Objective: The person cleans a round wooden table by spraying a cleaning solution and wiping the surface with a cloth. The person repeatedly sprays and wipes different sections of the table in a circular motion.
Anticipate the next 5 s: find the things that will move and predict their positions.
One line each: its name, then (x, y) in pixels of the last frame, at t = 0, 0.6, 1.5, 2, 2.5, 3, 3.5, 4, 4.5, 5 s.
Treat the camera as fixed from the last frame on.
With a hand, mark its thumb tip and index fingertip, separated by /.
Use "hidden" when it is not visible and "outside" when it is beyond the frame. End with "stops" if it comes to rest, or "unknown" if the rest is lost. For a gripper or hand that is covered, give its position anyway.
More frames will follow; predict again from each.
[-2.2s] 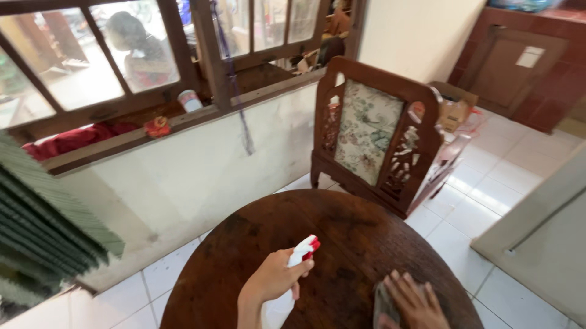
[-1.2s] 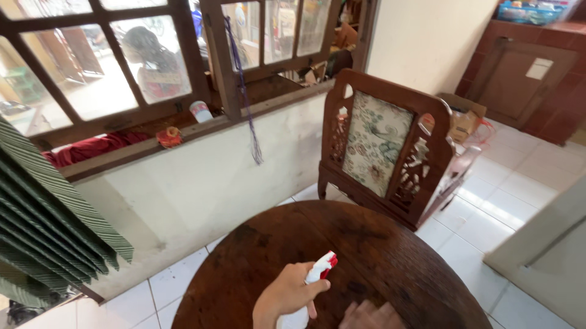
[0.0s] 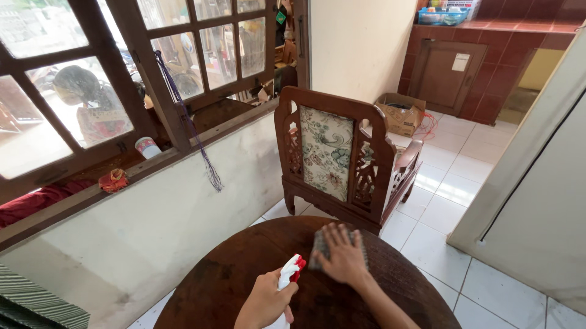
white spray bottle with red nozzle: (282, 300) (283, 306) (285, 314) (282, 316) (286, 323) outside outside outside (295, 324) (282, 328)
grey checkered cloth: (337, 249) (381, 291) (375, 260) outside outside outside (413, 299) outside (392, 291) outside
left hand: (295, 286)/(299, 283) (295, 289)/(297, 290) (299, 296)/(301, 296) (298, 296)/(301, 295) (306, 303)/(306, 304) (372, 328)/(368, 328) (369, 319)/(366, 318) (350, 313)/(349, 312) (315, 300)/(314, 302) (301, 299)/(300, 301)
right hand: (315, 253)/(326, 227) (359, 304)/(368, 266) (347, 265)/(363, 235) outside/(337, 324) outside/(395, 303) outside (383, 306)/(406, 271) outside (357, 301)/(374, 263) outside/(344, 321)

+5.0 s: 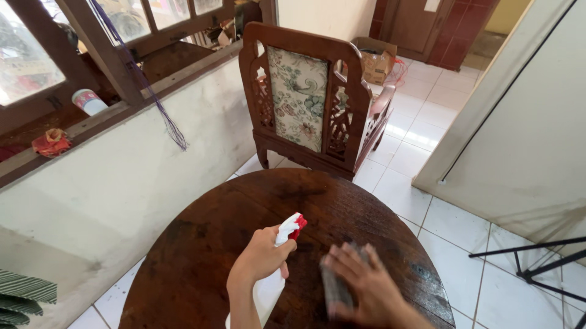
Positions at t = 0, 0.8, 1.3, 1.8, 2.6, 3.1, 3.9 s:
white spray bottle with red nozzle: (274, 272) (264, 267) (244, 273) (231, 277) (218, 268) (216, 278) (235, 275)
grey checkered cloth: (349, 279) (323, 294) (295, 227) (328, 258) (322, 292) (280, 195) (322, 235)
left hand: (292, 246)/(290, 248) (281, 238)/(283, 240) (256, 242)/(255, 248) (242, 242)/(243, 246) (223, 235)/(225, 233) (221, 247)/(224, 250) (244, 243)/(252, 238)
right hand: (333, 309)/(331, 263) (319, 304)/(316, 270) (270, 241)/(281, 205) (311, 286)/(309, 241) (305, 318)/(295, 288) (252, 205)/(263, 175) (309, 262)/(304, 224)

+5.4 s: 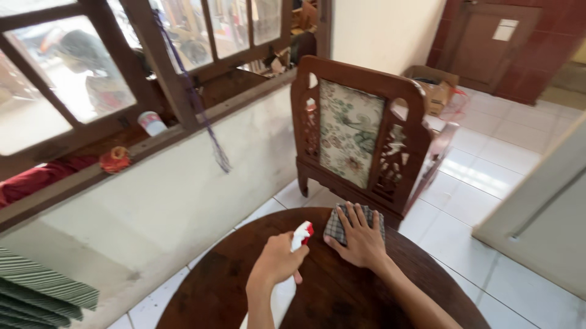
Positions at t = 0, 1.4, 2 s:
white spray bottle with red nozzle: (286, 278) (258, 276) (233, 294)
grey checkered cloth: (355, 228) (348, 227) (325, 312)
left hand: (304, 248)/(303, 248) (270, 242)/(271, 243) (242, 257)/(244, 255)
right hand: (327, 239)/(341, 207) (323, 237)/(331, 208) outside/(301, 294)

